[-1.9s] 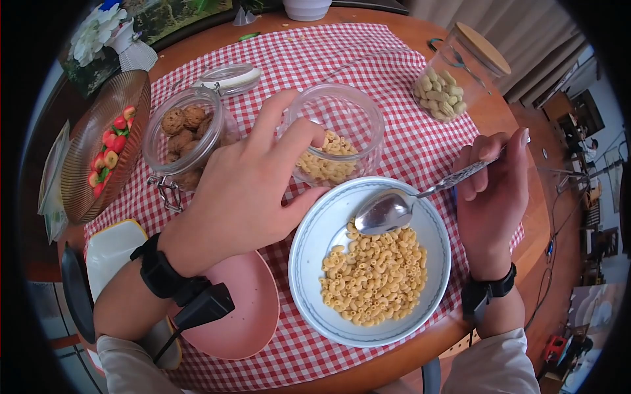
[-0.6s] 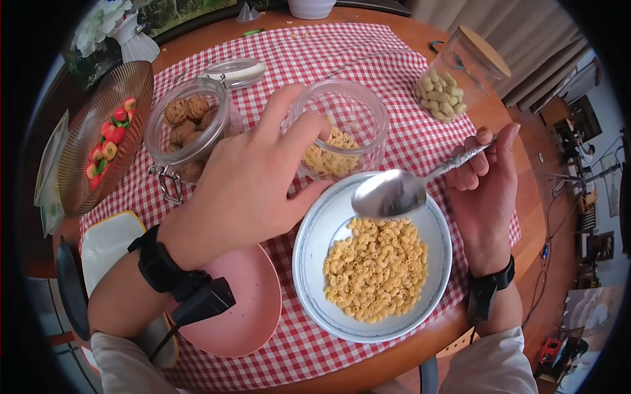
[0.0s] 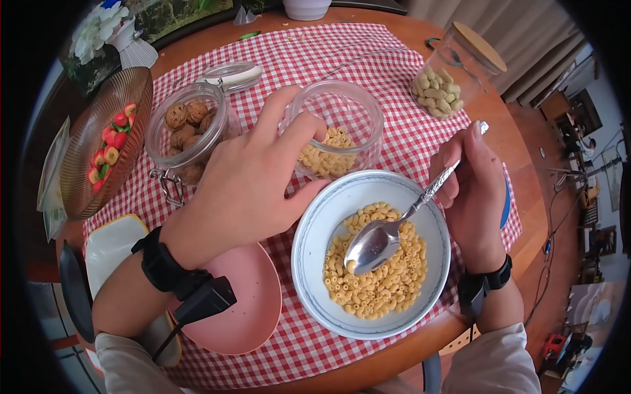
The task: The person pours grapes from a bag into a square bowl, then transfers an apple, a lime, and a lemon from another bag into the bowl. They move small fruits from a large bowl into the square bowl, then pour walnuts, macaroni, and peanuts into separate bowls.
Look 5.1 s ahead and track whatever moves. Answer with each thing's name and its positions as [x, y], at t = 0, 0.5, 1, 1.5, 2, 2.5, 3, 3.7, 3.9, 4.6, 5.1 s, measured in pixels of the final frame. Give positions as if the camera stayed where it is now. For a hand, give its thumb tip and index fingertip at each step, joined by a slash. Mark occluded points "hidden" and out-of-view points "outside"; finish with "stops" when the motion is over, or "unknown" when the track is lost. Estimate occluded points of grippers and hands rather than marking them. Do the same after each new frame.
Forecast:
metal spoon with patterned handle: [402, 220] [391, 224] [404, 212] [408, 209] [430, 191] [400, 232] [391, 223] [418, 212] [408, 144] [394, 224] [412, 214]
right hand: [480, 124]/[445, 164] [469, 128]/[432, 177] [471, 119]/[442, 156] [475, 119]/[448, 152] [504, 122]/[478, 144] [494, 131]/[450, 178] [491, 130]/[445, 177] [478, 121]/[463, 147] [498, 116]/[472, 133] [484, 124]/[441, 176] [501, 124]/[470, 168]

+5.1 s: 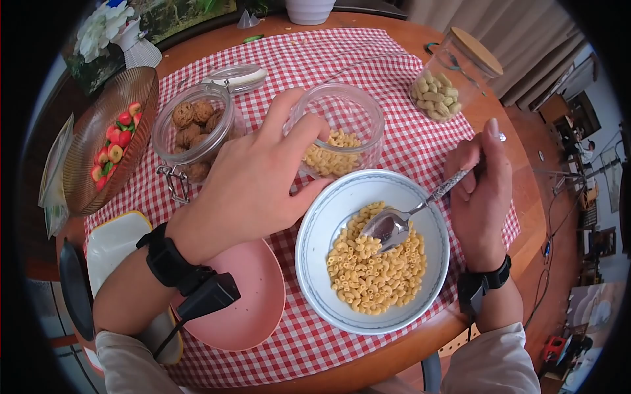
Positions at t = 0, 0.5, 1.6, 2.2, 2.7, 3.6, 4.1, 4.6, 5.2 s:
metal spoon with patterned handle: [411, 212] [418, 174] [406, 217] [410, 213] [407, 175] [413, 203] [395, 191] [404, 205] [410, 197]
right hand: [497, 125]/[467, 168] [490, 121]/[469, 143] [485, 118]/[454, 165] [480, 119]/[457, 159] [513, 125]/[476, 145] [478, 122]/[460, 144] [499, 127]/[459, 149] [488, 121]/[452, 153] [486, 122]/[461, 140]

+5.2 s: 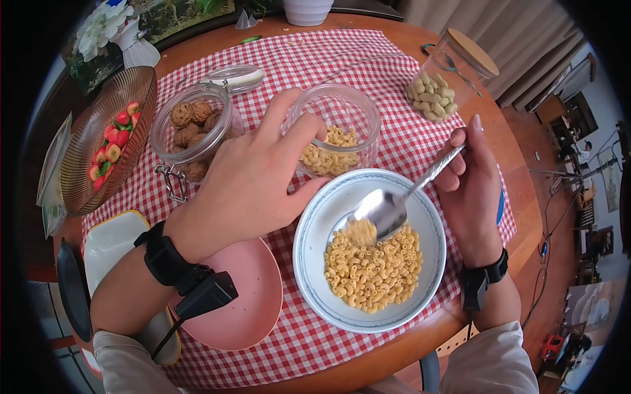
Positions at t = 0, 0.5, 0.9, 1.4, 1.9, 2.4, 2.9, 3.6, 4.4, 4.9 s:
metal spoon with patterned handle: [406, 196] [398, 195] [399, 216] [415, 209] [417, 176] [400, 223] [413, 216] [415, 187] [394, 226] [424, 188]
right hand: [482, 122]/[457, 140] [501, 128]/[457, 149] [477, 120]/[445, 157] [476, 120]/[458, 145] [505, 123]/[475, 135] [480, 122]/[450, 164] [480, 118]/[462, 154] [502, 121]/[472, 137] [467, 120]/[438, 163] [481, 120]/[463, 137]

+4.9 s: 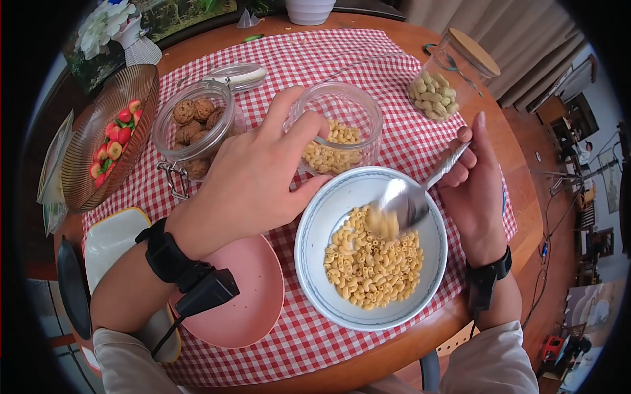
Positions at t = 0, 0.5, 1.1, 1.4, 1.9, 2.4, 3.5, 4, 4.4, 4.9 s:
metal spoon with patterned handle: [426, 187] [398, 174] [412, 205] [413, 194] [412, 190] [406, 216] [392, 205] [404, 225] [410, 123] [383, 199]
right hand: [482, 119]/[465, 136] [503, 121]/[468, 136] [494, 119]/[463, 146] [486, 120]/[463, 137] [503, 123]/[472, 139] [482, 119]/[455, 151] [482, 119]/[451, 149] [471, 119]/[454, 156] [489, 120]/[464, 127] [490, 120]/[450, 148]

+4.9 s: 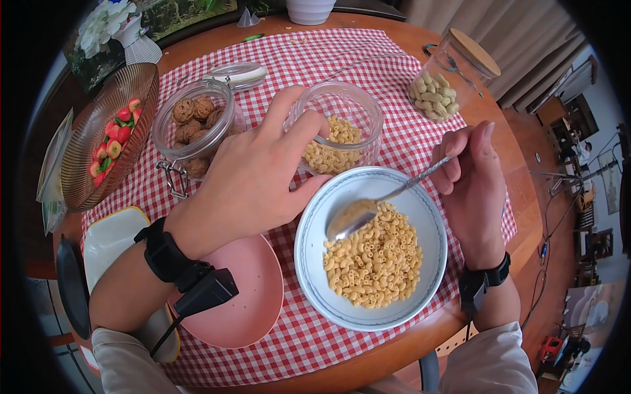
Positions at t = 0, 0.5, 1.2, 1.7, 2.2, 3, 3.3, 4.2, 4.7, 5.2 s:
metal spoon with patterned handle: [384, 199] [397, 207] [408, 202] [401, 198] [407, 188] [394, 175] [388, 218] [393, 127] [392, 198] [396, 201]
left hand: [313, 182]/[315, 136] [312, 182]/[314, 137] [319, 179]/[315, 134] [313, 182]/[315, 135] [312, 183]/[315, 137] [318, 183]/[318, 136] [321, 181]/[320, 135] [316, 184]/[315, 136] [316, 184]/[316, 137] [326, 181]/[317, 136]
right hand: [490, 121]/[451, 148] [490, 118]/[457, 152] [489, 118]/[466, 148] [482, 117]/[457, 141] [484, 120]/[464, 140] [510, 127]/[474, 142] [482, 128]/[445, 165] [497, 118]/[472, 123] [484, 124]/[447, 141] [478, 121]/[453, 142]

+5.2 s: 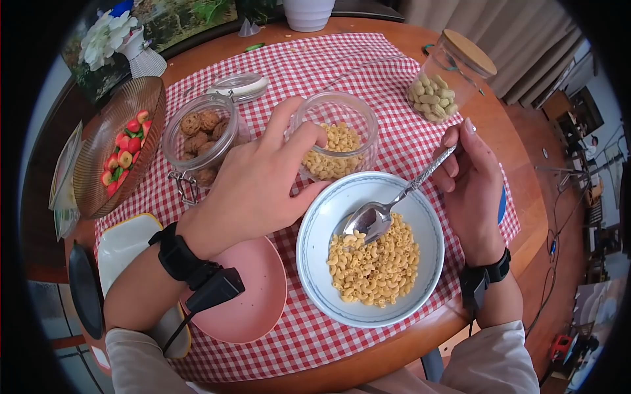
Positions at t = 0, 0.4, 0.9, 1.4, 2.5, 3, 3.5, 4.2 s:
metal spoon with patterned handle: [392, 203] [401, 203] [404, 164] [382, 222] [403, 125] [395, 181] [399, 226] [394, 165]
right hand: [471, 122]/[447, 144] [469, 125]/[451, 139] [483, 123]/[463, 129] [455, 127]/[427, 159] [491, 117]/[466, 121] [483, 116]/[459, 129] [461, 122]/[441, 154] [483, 117]/[459, 128]

